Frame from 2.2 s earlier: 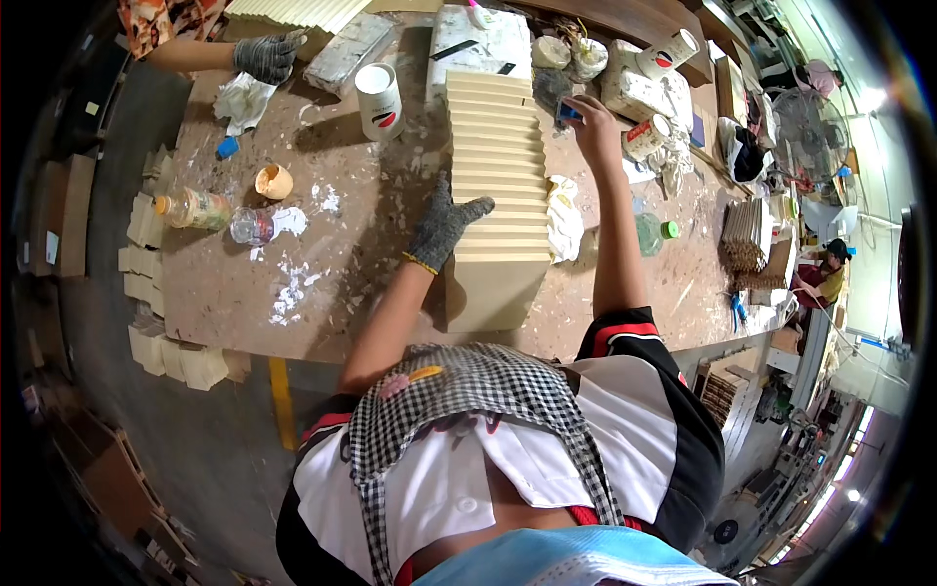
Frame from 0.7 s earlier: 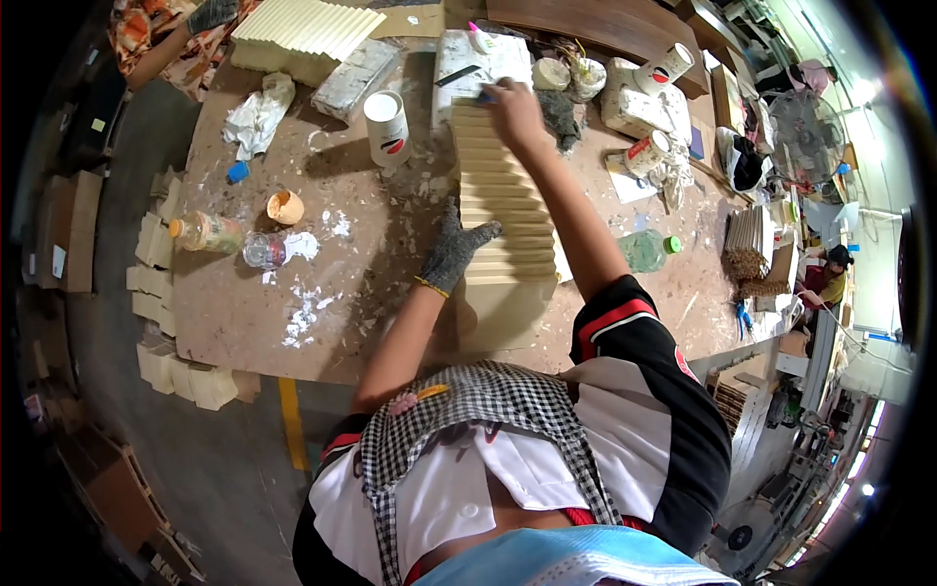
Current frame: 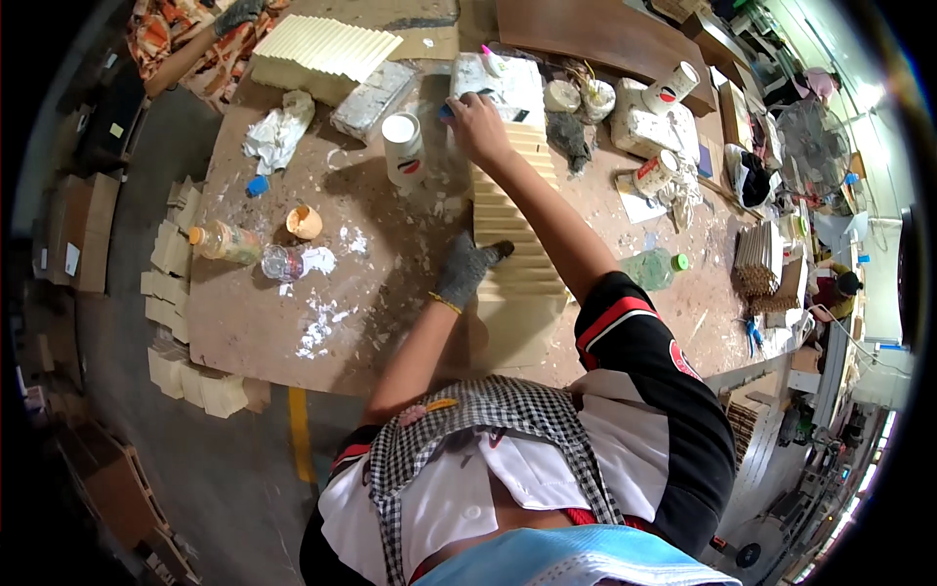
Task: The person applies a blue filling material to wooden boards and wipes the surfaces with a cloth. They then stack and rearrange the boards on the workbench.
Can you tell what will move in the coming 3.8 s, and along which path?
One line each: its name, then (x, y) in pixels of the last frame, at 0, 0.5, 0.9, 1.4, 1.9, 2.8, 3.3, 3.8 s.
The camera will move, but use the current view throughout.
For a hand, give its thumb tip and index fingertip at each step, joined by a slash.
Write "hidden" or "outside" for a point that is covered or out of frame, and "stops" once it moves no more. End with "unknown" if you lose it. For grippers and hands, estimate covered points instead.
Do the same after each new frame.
small blue filler block: (447, 111) (554, 117) (475, 129) (614, 204) (467, 252) (568, 253) (569, 240) (486, 225)
left hand: (509, 246)/(487, 208) (512, 244)/(487, 207) (513, 245)/(487, 203) (501, 245)/(466, 203) (511, 305)/(485, 268) (500, 325)/(482, 287) (498, 322)/(478, 284) (509, 312)/(485, 271)
right hand: (447, 122)/(449, 104) (549, 121)/(556, 105) (480, 138)/(471, 120) (615, 212)/(618, 197) (467, 263)/(471, 236) (567, 264)/(572, 242) (565, 249)/(575, 228) (490, 240)/(489, 212)

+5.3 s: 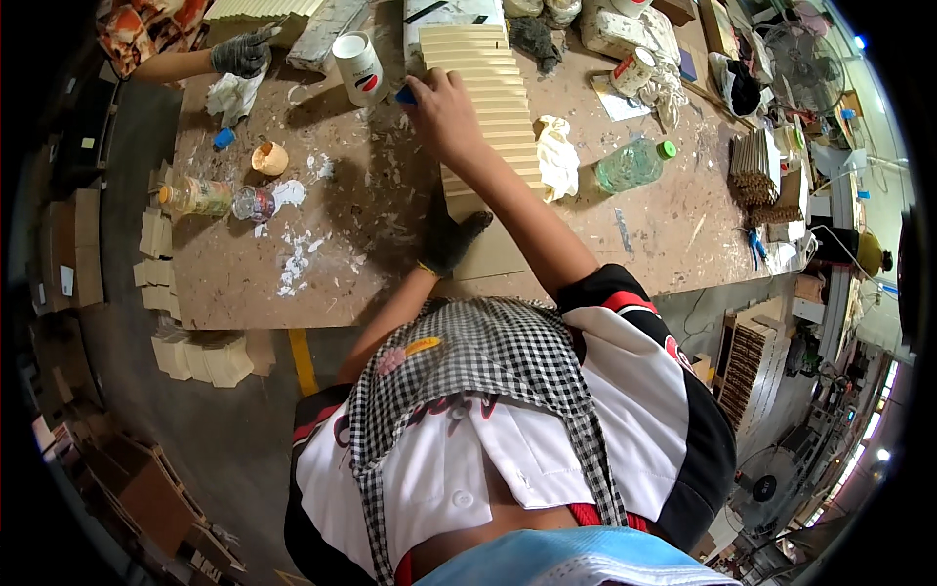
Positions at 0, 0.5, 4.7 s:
small blue filler block: (406, 95) (543, 73) (490, 176)
right hand: (409, 109)/(411, 83) (544, 84)/(541, 59) (485, 187)/(493, 163)

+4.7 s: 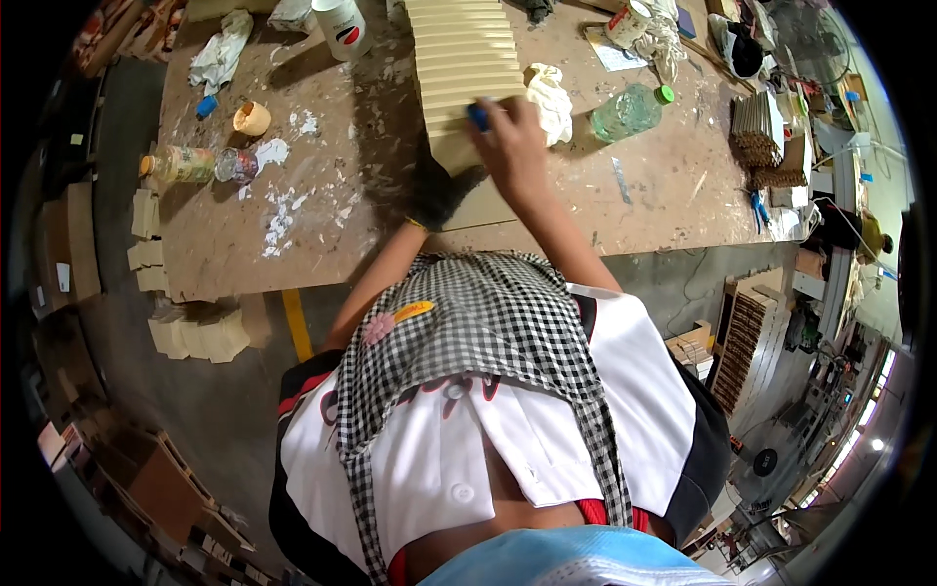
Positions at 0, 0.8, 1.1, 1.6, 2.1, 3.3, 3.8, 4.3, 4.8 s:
small blue filler block: (477, 116) (493, 114) (511, 107) (573, 103) (395, 103) (528, 35) (534, 22) (524, 18) (489, 10)
left hand: (483, 174)/(454, 137) (481, 177)/(458, 138) (479, 181)/(457, 142) (481, 181)/(460, 142) (479, 171)/(449, 133) (477, 185)/(462, 159) (475, 189)/(461, 169) (479, 190)/(461, 169) (484, 177)/(450, 142)
right hand: (472, 128)/(480, 102) (497, 127)/(487, 100) (529, 122)/(506, 101) (568, 115)/(559, 96) (414, 116)/(390, 99) (528, 46)/(531, 25) (531, 31)/(531, 13) (525, 25)/(517, 7) (489, 23)/(480, 5)

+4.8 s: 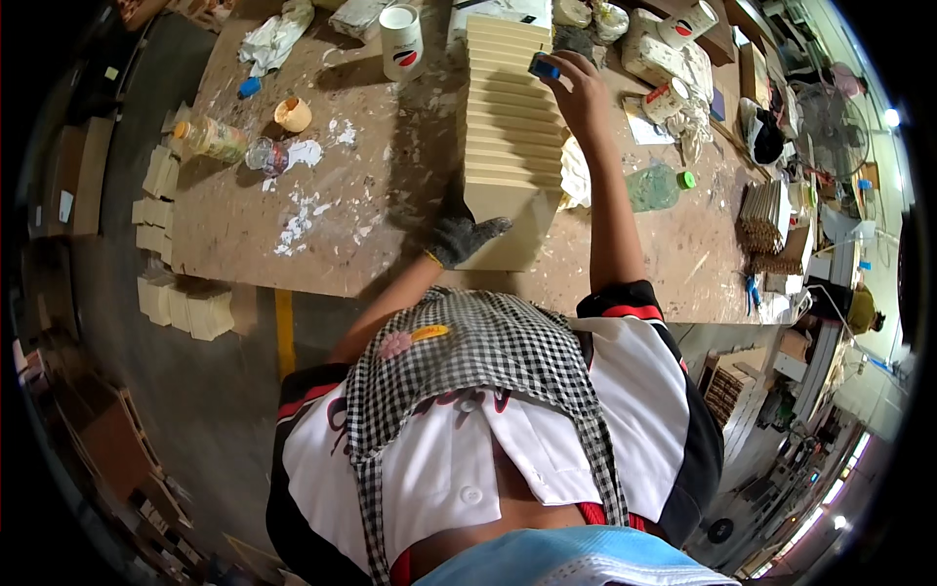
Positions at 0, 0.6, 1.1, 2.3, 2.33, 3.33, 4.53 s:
small blue filler block: (545, 67) (462, 82) (451, 121) (488, 173) (475, 174) (635, 97) (634, 110)
white wiping cloth: (575, 173) (575, 173) (575, 173) (575, 173) (575, 173) (575, 173) (434, 175)
left hand: (502, 224)/(477, 183) (510, 223)/(465, 164) (509, 222)/(469, 165) (497, 210)/(472, 170) (496, 209)/(472, 171) (487, 235)/(492, 228) (499, 216)/(478, 177)
right hand: (541, 79)/(538, 60) (478, 96)/(459, 85) (468, 132)/(453, 126) (492, 181)/(493, 155) (480, 183)/(481, 157) (627, 93)/(643, 103) (428, 184)/(417, 158)

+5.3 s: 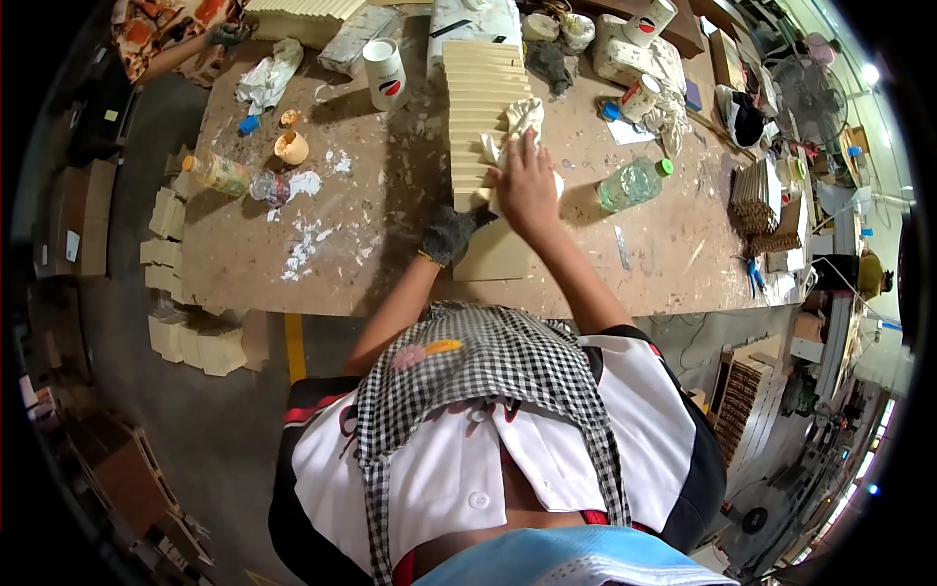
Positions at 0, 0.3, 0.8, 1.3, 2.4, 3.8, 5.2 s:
white wiping cloth: (518, 139) (456, 166) (484, 144) (475, 111) (445, 96) (443, 77) (583, 106)
left hand: (485, 195)/(483, 169) (482, 216)/(457, 178) (490, 200)/(463, 155) (485, 202)/(460, 150) (480, 187)/(474, 147) (488, 145)/(457, 109) (486, 138)/(435, 97)
right hand: (492, 168)/(514, 139) (414, 170)/(399, 157) (484, 143)/(485, 141) (495, 136)/(487, 122) (425, 97)/(415, 90) (453, 100)/(448, 91) (578, 106)/(580, 99)

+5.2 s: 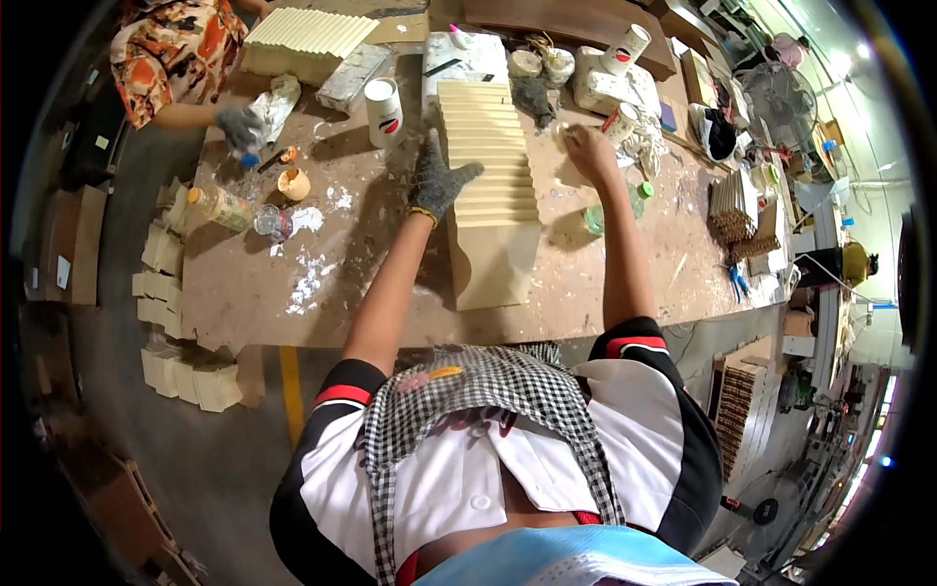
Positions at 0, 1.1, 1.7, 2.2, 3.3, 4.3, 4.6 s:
white wiping cloth: (571, 139) (552, 165) (493, 106) (457, 103) (495, 89) (464, 88) (487, 93)
left hand: (484, 173)/(435, 134) (501, 232)/(468, 171) (489, 153)/(455, 129) (498, 168)/(462, 125) (489, 136)/(437, 116) (489, 136)/(449, 102) (485, 140)/(430, 103)
right hand: (567, 139)/(568, 132) (561, 149)/(562, 151) (503, 126)/(498, 116) (455, 117)/(453, 112) (499, 106)/(492, 98) (449, 97)/(442, 91) (473, 100)/(473, 90)

